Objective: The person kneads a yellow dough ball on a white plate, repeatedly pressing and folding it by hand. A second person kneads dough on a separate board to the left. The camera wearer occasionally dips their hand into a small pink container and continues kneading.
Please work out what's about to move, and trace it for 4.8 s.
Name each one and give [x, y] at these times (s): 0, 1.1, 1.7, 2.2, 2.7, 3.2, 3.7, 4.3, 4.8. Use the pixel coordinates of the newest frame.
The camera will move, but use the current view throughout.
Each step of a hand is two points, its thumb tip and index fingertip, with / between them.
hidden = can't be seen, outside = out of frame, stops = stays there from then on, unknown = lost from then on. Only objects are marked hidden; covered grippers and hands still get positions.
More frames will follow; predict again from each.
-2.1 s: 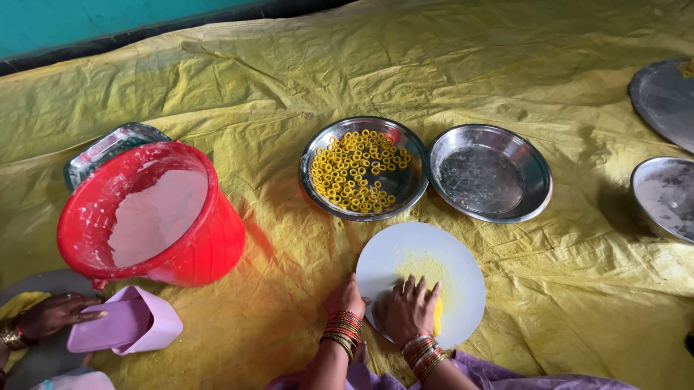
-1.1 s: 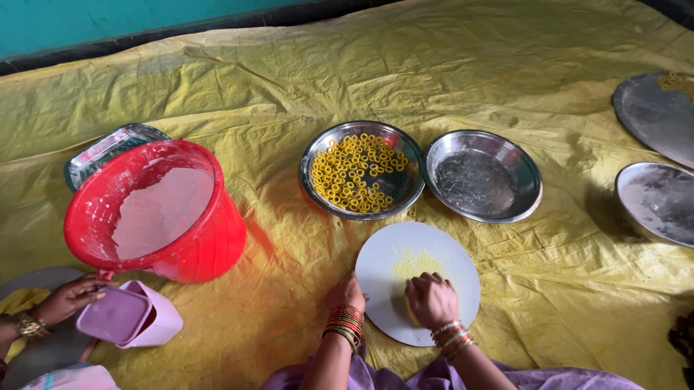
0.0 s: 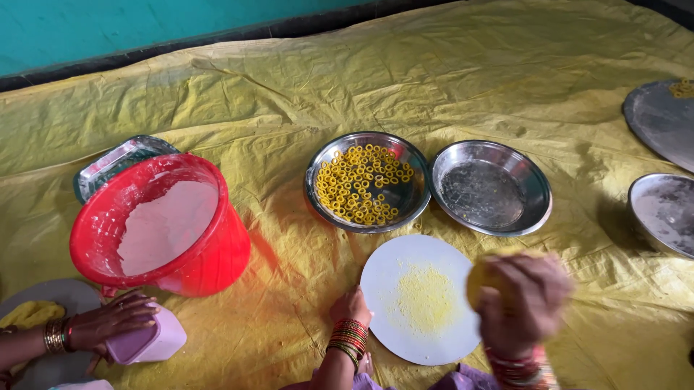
yellow dough ball: [494, 284] [440, 323] [577, 286] [433, 311] [422, 276] [518, 249] [437, 288] [431, 278] [495, 292]
right hand: [484, 286]/[491, 266] [439, 306]/[441, 306] [612, 296]/[585, 257] [438, 353]/[428, 305] [412, 265]/[416, 267] [528, 257]/[525, 240] [446, 261]/[461, 241] [419, 254]/[421, 259] [459, 287]/[459, 273]

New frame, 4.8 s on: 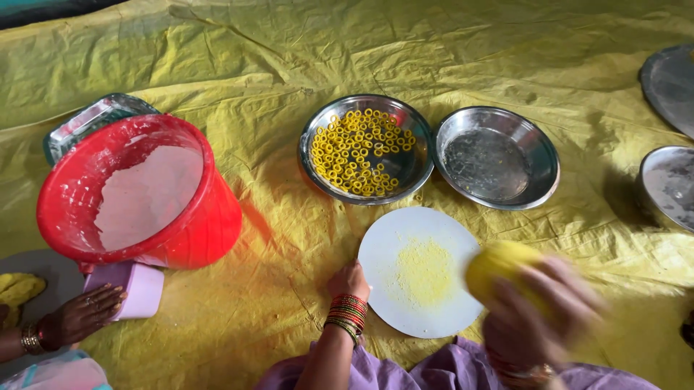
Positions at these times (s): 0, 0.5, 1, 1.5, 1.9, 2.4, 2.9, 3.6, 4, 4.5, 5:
yellow dough ball: [507, 277] [432, 276] [423, 284] [543, 269] [424, 277] [417, 255] [486, 247] [444, 272] [438, 277] [466, 228] [428, 260]
right hand: [468, 271]/[470, 257] [409, 230]/[429, 203] [400, 283]/[413, 274] [577, 319]/[539, 248] [411, 315]/[419, 281] [395, 248]/[410, 246] [537, 210]/[496, 219] [438, 260]/[455, 253] [410, 288]/[431, 258] [500, 184]/[481, 193] [406, 306]/[421, 260]

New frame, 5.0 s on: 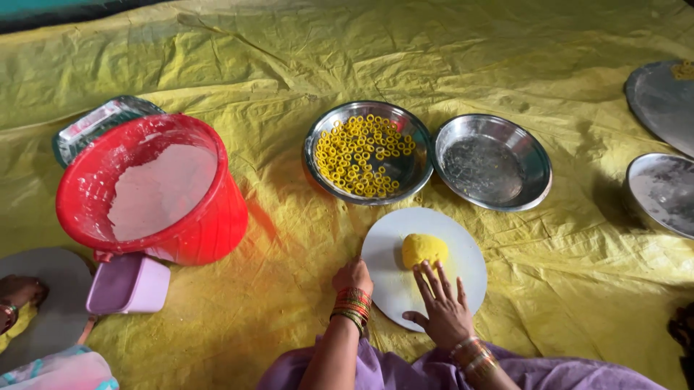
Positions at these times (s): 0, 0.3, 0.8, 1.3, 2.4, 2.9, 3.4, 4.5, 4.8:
yellow dough ball: [424, 252] [423, 243] [422, 274] [559, 174] [427, 300] [510, 212] [439, 271] [524, 213] [469, 247]
right hand: [404, 298]/[417, 254] [413, 198]/[430, 175] [392, 292]/[415, 251] [516, 199]/[583, 170] [396, 301]/[411, 277] [507, 214]/[510, 196] [444, 256]/[452, 230] [617, 220]/[533, 194] [454, 263]/[485, 246]

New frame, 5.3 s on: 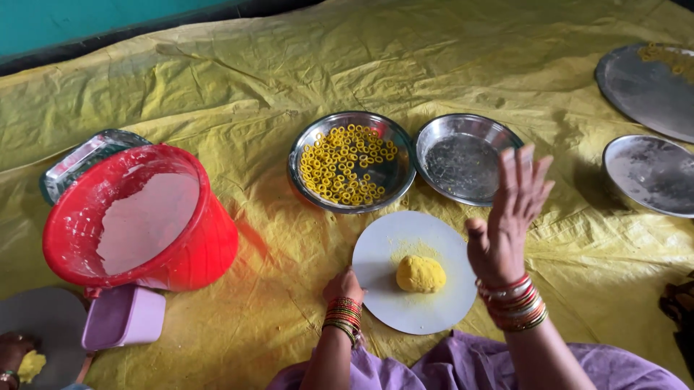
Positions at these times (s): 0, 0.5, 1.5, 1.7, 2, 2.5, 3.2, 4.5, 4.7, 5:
yellow dough ball: [421, 274] [412, 268] [406, 267] [411, 264] [411, 267] [417, 274] [420, 273] [408, 269] [409, 276] [417, 273]
small pink container: [132, 316] [132, 316] [136, 308] [139, 308] [144, 315] [202, 306] [257, 280] [252, 284] stops
pink-purple container lid: [107, 317] [107, 317] [109, 303] [111, 302] [117, 307] [185, 299] [245, 271] [340, 279] stops
left hand: [364, 291]/[351, 277] [364, 293]/[351, 281] [155, 300]/[70, 312] [149, 308]/[76, 315] [155, 311]/[82, 329] [216, 306]/[153, 319] [272, 282]/[220, 280] [326, 268]/[306, 267] [306, 240]/[293, 237] [225, 232]/[217, 229]
right hand: [469, 222]/[498, 166] [379, 273]/[400, 241] [383, 265]/[399, 254] [384, 263]/[400, 253] [386, 264]/[400, 254] [385, 265]/[397, 254] [385, 261]/[397, 251] [375, 269]/[393, 241] [383, 261]/[391, 234] [351, 266]/[351, 240]

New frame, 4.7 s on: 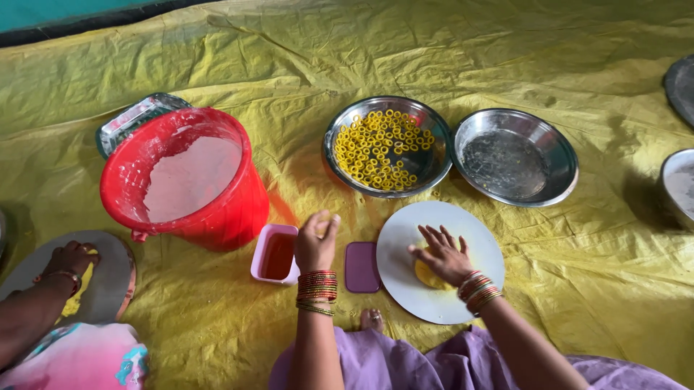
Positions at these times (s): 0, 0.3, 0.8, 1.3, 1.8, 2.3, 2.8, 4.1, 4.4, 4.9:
yellow dough ball: [436, 270] [445, 267] [445, 267] [445, 267] [445, 267] [445, 267] [445, 277] [442, 275] [436, 269] [436, 250]
pink-purple container lid: [362, 266] [362, 266] [362, 266] [362, 266] [362, 266] [362, 266] [362, 266] [362, 266] [362, 266] [360, 300]
left hand: [337, 220]/[325, 216] [263, 201]/[256, 198] [167, 258]/[151, 263] [170, 254]/[156, 256] [175, 246]/[164, 247] [187, 241]/[179, 241] [282, 216]/[278, 209] [355, 274]/[352, 246] [346, 271]/[343, 260] [345, 271]/[343, 272]
right hand: [412, 251]/[422, 226] [379, 251]/[381, 226] [280, 288]/[296, 258] [263, 267]/[271, 254] [292, 211]/[270, 233] [320, 200]/[300, 226] [434, 289]/[445, 260] [438, 307]/[450, 260] [415, 286]/[423, 254] [421, 239]/[434, 232]

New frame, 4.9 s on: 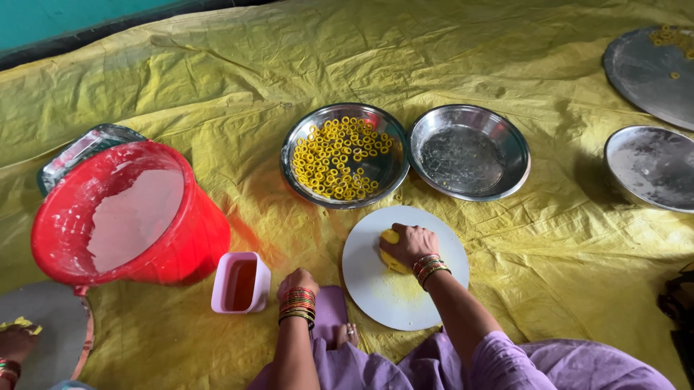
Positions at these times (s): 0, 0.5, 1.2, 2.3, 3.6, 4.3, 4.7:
yellow dough ball: [397, 249] [417, 245] [404, 268] [412, 275] [415, 264] [422, 255] [427, 228]
pink-purple container lid: [329, 310] [276, 237] [224, 295] [226, 289] [242, 284] stops
left hand: [310, 283]/[309, 284] [257, 245]/[253, 245] [260, 268]/[252, 259] [272, 268]/[255, 264] [354, 271]/[347, 248] [352, 271]/[350, 260] [356, 258]/[350, 255]
right hand: [378, 242]/[392, 232] [409, 242]/[418, 228] [403, 272]/[415, 260] [386, 312]/[393, 277] [408, 300]/[420, 264] [371, 234]/[388, 241] [481, 200]/[436, 209]

